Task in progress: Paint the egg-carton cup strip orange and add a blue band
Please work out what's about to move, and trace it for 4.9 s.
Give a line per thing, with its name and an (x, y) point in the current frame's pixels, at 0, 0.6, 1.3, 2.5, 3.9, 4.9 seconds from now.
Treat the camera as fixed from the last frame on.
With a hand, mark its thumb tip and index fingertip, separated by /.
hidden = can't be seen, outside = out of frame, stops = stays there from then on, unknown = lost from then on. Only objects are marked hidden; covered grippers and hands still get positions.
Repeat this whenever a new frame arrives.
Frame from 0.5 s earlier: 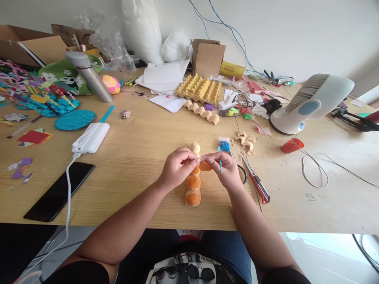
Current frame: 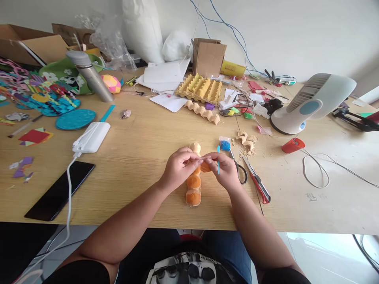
orange and beige egg-carton cup strip: (194, 175) (194, 175) (194, 175) (194, 175) (189, 169) (196, 172)
flat piece of orange clay: (205, 166) (198, 155) (202, 161) (203, 163) (203, 156) (201, 158)
left hand: (202, 159)/(200, 161) (198, 157)/(200, 152) (204, 162)/(204, 159) (205, 165)/(207, 158) (196, 152)/(191, 144) (198, 152)/(190, 148)

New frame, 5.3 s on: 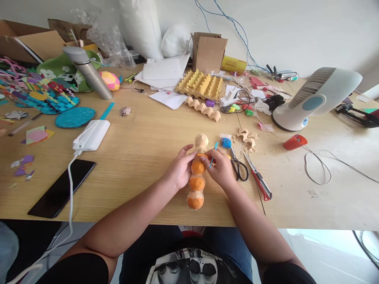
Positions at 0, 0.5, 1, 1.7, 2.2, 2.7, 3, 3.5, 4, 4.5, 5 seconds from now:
right hand: (198, 156)/(204, 161) (199, 156)/(207, 162) (208, 149)/(216, 157) (205, 155)/(215, 157) (204, 154)/(215, 158) (206, 154)/(215, 158) (205, 155)/(214, 158) (202, 156)/(214, 159) (202, 157)/(214, 160) (205, 157)/(216, 159) (207, 157)/(219, 161)

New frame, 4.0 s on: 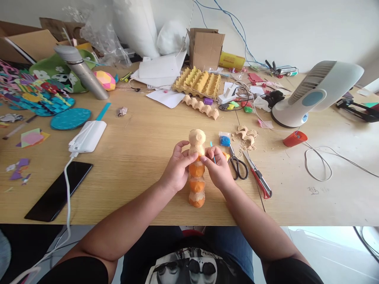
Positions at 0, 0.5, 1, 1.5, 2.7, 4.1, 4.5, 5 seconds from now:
left hand: (198, 152)/(188, 144) (199, 151)/(195, 143) (200, 153)/(194, 145) (198, 152)/(194, 146) (195, 149)/(195, 143) (194, 146)/(197, 143) (198, 151)/(193, 144) (198, 150)/(194, 145)
right hand: (200, 156)/(212, 159) (203, 156)/(215, 157) (205, 156)/(218, 160) (206, 154)/(218, 161) (209, 154)/(216, 160) (213, 151)/(217, 160) (205, 157)/(216, 162) (206, 154)/(216, 162)

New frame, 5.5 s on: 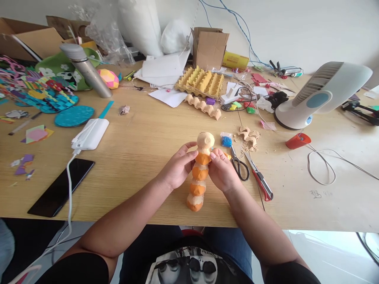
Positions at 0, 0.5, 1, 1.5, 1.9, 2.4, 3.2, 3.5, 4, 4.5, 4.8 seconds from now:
left hand: (197, 149)/(196, 144) (200, 154)/(194, 142) (204, 154)/(195, 144) (205, 156)/(191, 145) (200, 151)/(192, 144) (203, 153)/(196, 147) (200, 152)/(194, 147) (199, 151)/(195, 145) (202, 154)/(192, 144) (202, 155)/(190, 144) (203, 157)/(194, 142)
right hand: (211, 152)/(218, 161) (207, 156)/(218, 160) (206, 153)/(218, 159) (205, 155)/(217, 160) (208, 154)/(217, 158) (195, 163)/(214, 159) (196, 164)/(214, 160) (200, 162)/(215, 159) (204, 155)/(217, 159) (207, 154)/(218, 159) (207, 154)/(220, 158)

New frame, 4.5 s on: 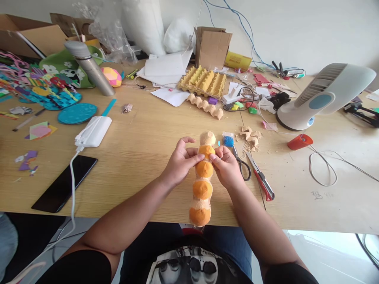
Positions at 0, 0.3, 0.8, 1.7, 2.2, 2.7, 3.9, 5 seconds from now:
flat piece of orange clay: (207, 151) (208, 151) (206, 152) (206, 153) (206, 154) (204, 156) (206, 158) (207, 161)
left hand: (205, 154)/(193, 143) (206, 156)/(197, 141) (205, 157)/(194, 140) (203, 152)/(193, 144) (202, 151)/(195, 143) (200, 147)/(203, 144) (203, 150)/(203, 146) (204, 154)/(205, 149)
right hand: (210, 153)/(220, 158) (210, 154)/(222, 157) (208, 155)/(221, 158) (211, 155)/(221, 158) (209, 156)/(221, 159) (206, 161)/(220, 161) (213, 153)/(222, 160) (213, 153)/(222, 160)

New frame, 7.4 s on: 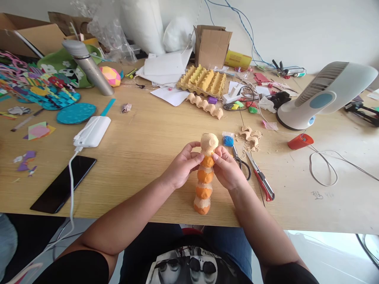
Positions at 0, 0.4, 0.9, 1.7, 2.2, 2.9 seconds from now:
left hand: (205, 154)/(202, 146) (205, 153)/(203, 147) (202, 153)/(201, 144) (202, 151)/(201, 144) (210, 165)/(210, 150) (212, 167)/(214, 154)
right hand: (212, 153)/(220, 158) (215, 151)/(219, 158) (211, 156)/(220, 156) (212, 150)/(216, 158) (211, 152)/(218, 158) (208, 156)/(208, 153)

